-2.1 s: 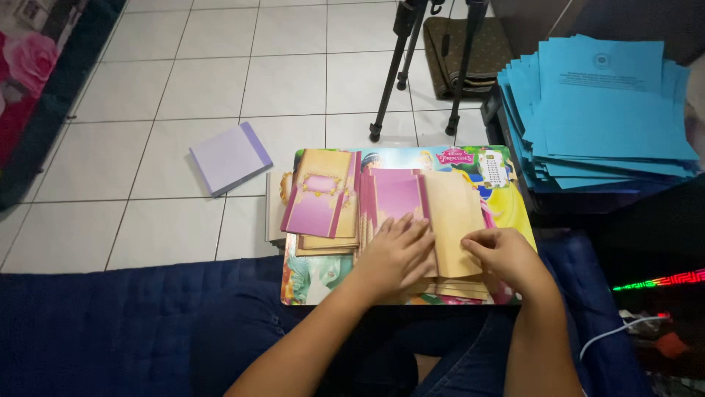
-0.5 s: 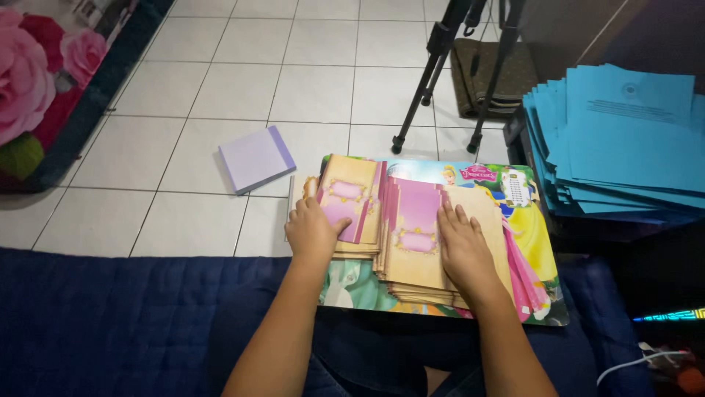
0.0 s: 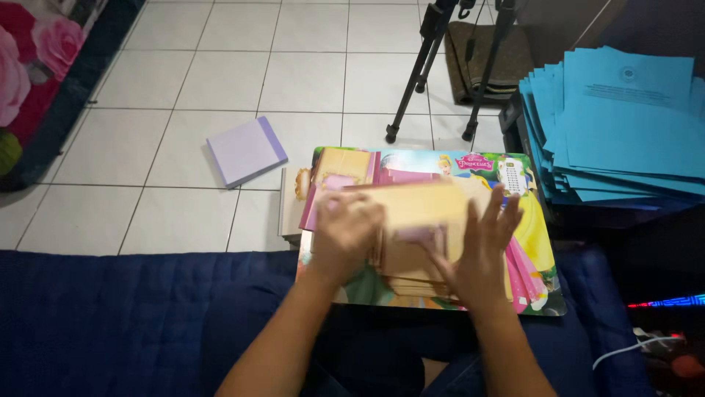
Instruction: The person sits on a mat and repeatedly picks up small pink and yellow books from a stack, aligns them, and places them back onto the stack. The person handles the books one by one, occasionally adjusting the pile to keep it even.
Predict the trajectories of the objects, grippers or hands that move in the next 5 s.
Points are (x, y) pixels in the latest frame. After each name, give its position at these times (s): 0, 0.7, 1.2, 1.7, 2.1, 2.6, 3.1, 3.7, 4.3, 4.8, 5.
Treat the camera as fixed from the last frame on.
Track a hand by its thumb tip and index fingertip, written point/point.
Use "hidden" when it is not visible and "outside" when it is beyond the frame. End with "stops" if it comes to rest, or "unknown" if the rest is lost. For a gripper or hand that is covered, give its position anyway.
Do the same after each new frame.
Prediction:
pink and yellow folded card: (402, 210) (442, 226) (442, 217) (440, 227) (433, 229) (431, 229) (434, 231) (439, 229) stops
pink and yellow folded card: (339, 171) (339, 171) (339, 171) (339, 171) (339, 171) (339, 171) (337, 190) (329, 183) (374, 202) (373, 196) (372, 196)
left hand: (379, 217)/(385, 215) (414, 232)/(396, 247) (400, 226)/(379, 195) (449, 284)/(454, 247) (435, 267)/(442, 247) (427, 246)/(432, 229) (362, 213)/(327, 195) (344, 210)/(331, 207) (372, 236)/(368, 234) (355, 220)/(359, 215) (329, 198)/(337, 194)
right hand: (422, 237)/(470, 196) (467, 254)/(426, 236) (482, 229)/(495, 199) (479, 235)/(500, 206) (445, 236)/(436, 204) (436, 265)/(434, 259) (434, 259)/(434, 256) (437, 256)/(434, 256) stops

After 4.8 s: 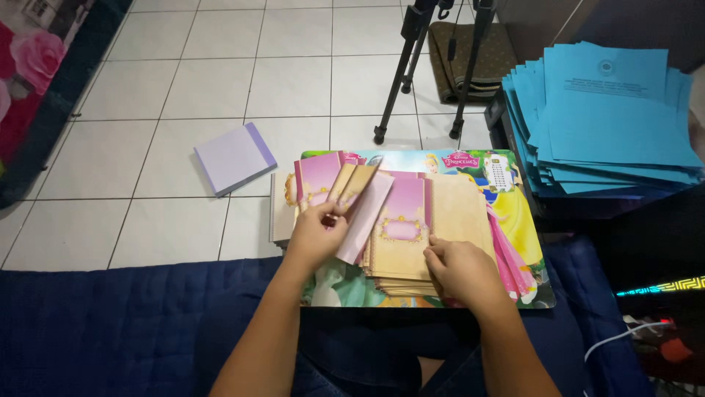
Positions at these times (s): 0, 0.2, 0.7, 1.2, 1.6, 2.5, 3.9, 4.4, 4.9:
pink and yellow folded card: (358, 198) (356, 199) (459, 227) (443, 206) (430, 197) (431, 225) (460, 208) hidden hidden
pink and yellow folded card: hidden hidden hidden hidden (377, 184) (358, 223) (413, 247) (436, 224) (424, 223)
left hand: (342, 223)/(346, 218) (315, 203)/(322, 198) (414, 267)/(417, 264) (393, 244)/(390, 241) (370, 225)/(369, 230) (333, 208)/(337, 204) (382, 239)/(382, 233) (431, 273)/(441, 251) (434, 278)/(438, 258)
right hand: (425, 253)/(423, 253) (426, 253)/(423, 252) (440, 275)/(438, 252) (448, 226)/(445, 208) (468, 217)/(472, 203) (467, 224)/(472, 215) (445, 228)/(414, 213) (462, 230)/(474, 202) (440, 230)/(428, 199)

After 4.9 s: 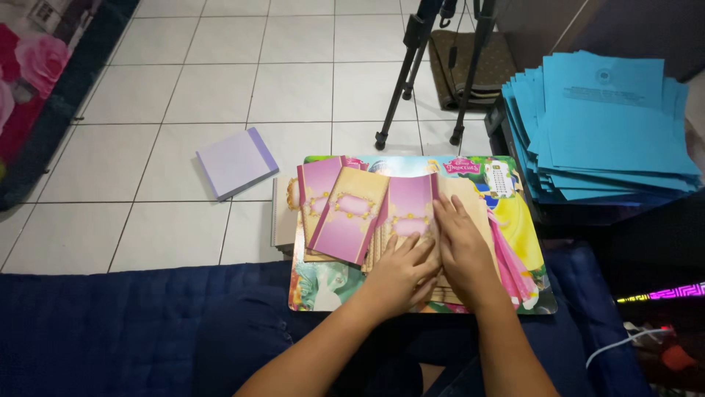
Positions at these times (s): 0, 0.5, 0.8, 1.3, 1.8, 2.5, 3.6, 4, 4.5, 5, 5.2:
pink and yellow folded card: (430, 226) (427, 230) (427, 232) (402, 202) (402, 202) hidden hidden hidden hidden hidden hidden
pink and yellow folded card: (349, 214) (349, 214) (349, 208) (428, 221) (442, 258) (439, 222) (427, 230) stops
pink and yellow folded card: (318, 190) (318, 190) (318, 190) (318, 190) (318, 190) (318, 190) (318, 190) (328, 198) (390, 190) (445, 220) (444, 220)
left hand: (437, 282)/(442, 262) (382, 228)/(382, 217) (379, 229)/(359, 204) (380, 243)/(386, 231) (404, 257)/(412, 252) (367, 220)/(379, 203) (358, 206)/(357, 204) (368, 219)/(327, 201) (359, 224)/(363, 225) (415, 248)/(386, 206) (407, 241)/(387, 202)
right hand: (443, 234)/(432, 203) (437, 235)/(425, 211) (436, 234)/(425, 218) (437, 249)/(436, 233) (469, 232)/(435, 243) (473, 229)/(472, 212) (431, 246)/(423, 226) (430, 243)/(424, 228) (423, 242)/(421, 219) (430, 251)/(425, 234) (451, 236)/(482, 193)

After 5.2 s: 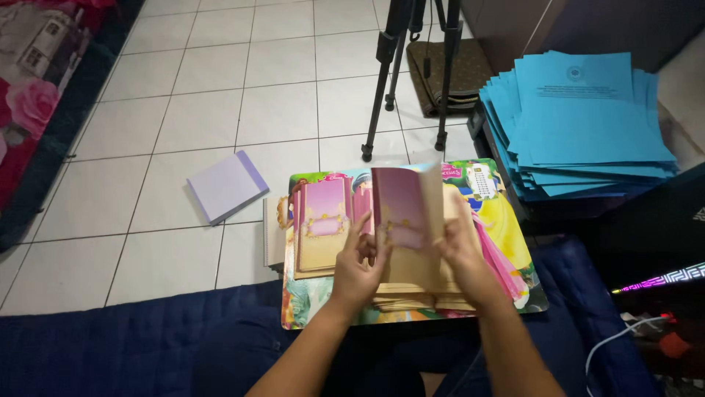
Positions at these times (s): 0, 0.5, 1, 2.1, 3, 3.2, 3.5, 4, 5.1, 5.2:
pink and yellow folded card: (408, 226) (411, 232) (412, 237) (416, 236) (366, 211) (366, 211) hidden hidden hidden hidden
pink and yellow folded card: (324, 225) (324, 225) (324, 225) (322, 214) (401, 248) (384, 229) (405, 228) (406, 240) (406, 242) (412, 241)
left hand: (390, 248)/(367, 211) (391, 256)/(398, 245) (419, 276)/(421, 251) (349, 233)/(330, 233) (386, 241)/(383, 250) (364, 233)/(363, 244) (363, 234)/(352, 212) (421, 283)/(421, 257) (406, 264)/(414, 247) (405, 265)/(414, 248)
right hand: (430, 240)/(459, 195) (446, 235)/(455, 204) (423, 251)/(417, 223) (408, 265)/(415, 244) (448, 223)/(394, 217) (426, 246)/(433, 211) (456, 243)/(470, 202) (439, 249)/(433, 233) (410, 232)/(405, 201) (412, 239)/(411, 210)

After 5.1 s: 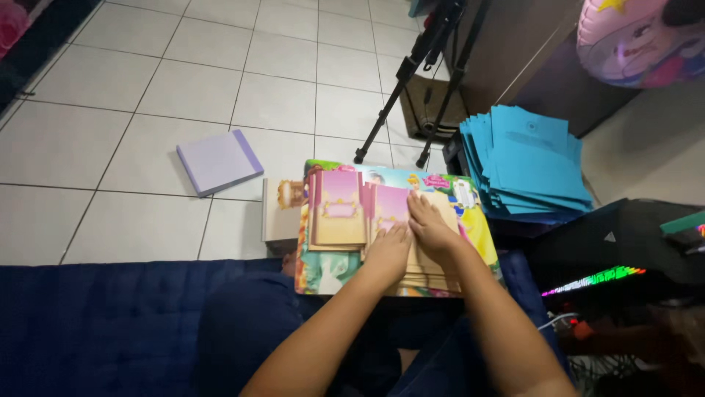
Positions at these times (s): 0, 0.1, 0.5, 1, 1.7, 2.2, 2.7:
pink and yellow folded card: (339, 207) (339, 207) (339, 207) (358, 199) (344, 203) (345, 210) (443, 208)
left hand: (405, 248)/(411, 236) (405, 249)/(411, 236) (407, 253)/(413, 244) (388, 208)/(362, 217) (375, 236)/(339, 228) (354, 241)/(341, 243) (408, 241)/(414, 235)
right hand: (409, 223)/(407, 197) (408, 230)/(408, 206) (413, 250)/(412, 222) (422, 252)/(423, 224) (413, 242)/(415, 218) (411, 237)/(406, 225) (436, 207)/(418, 214)

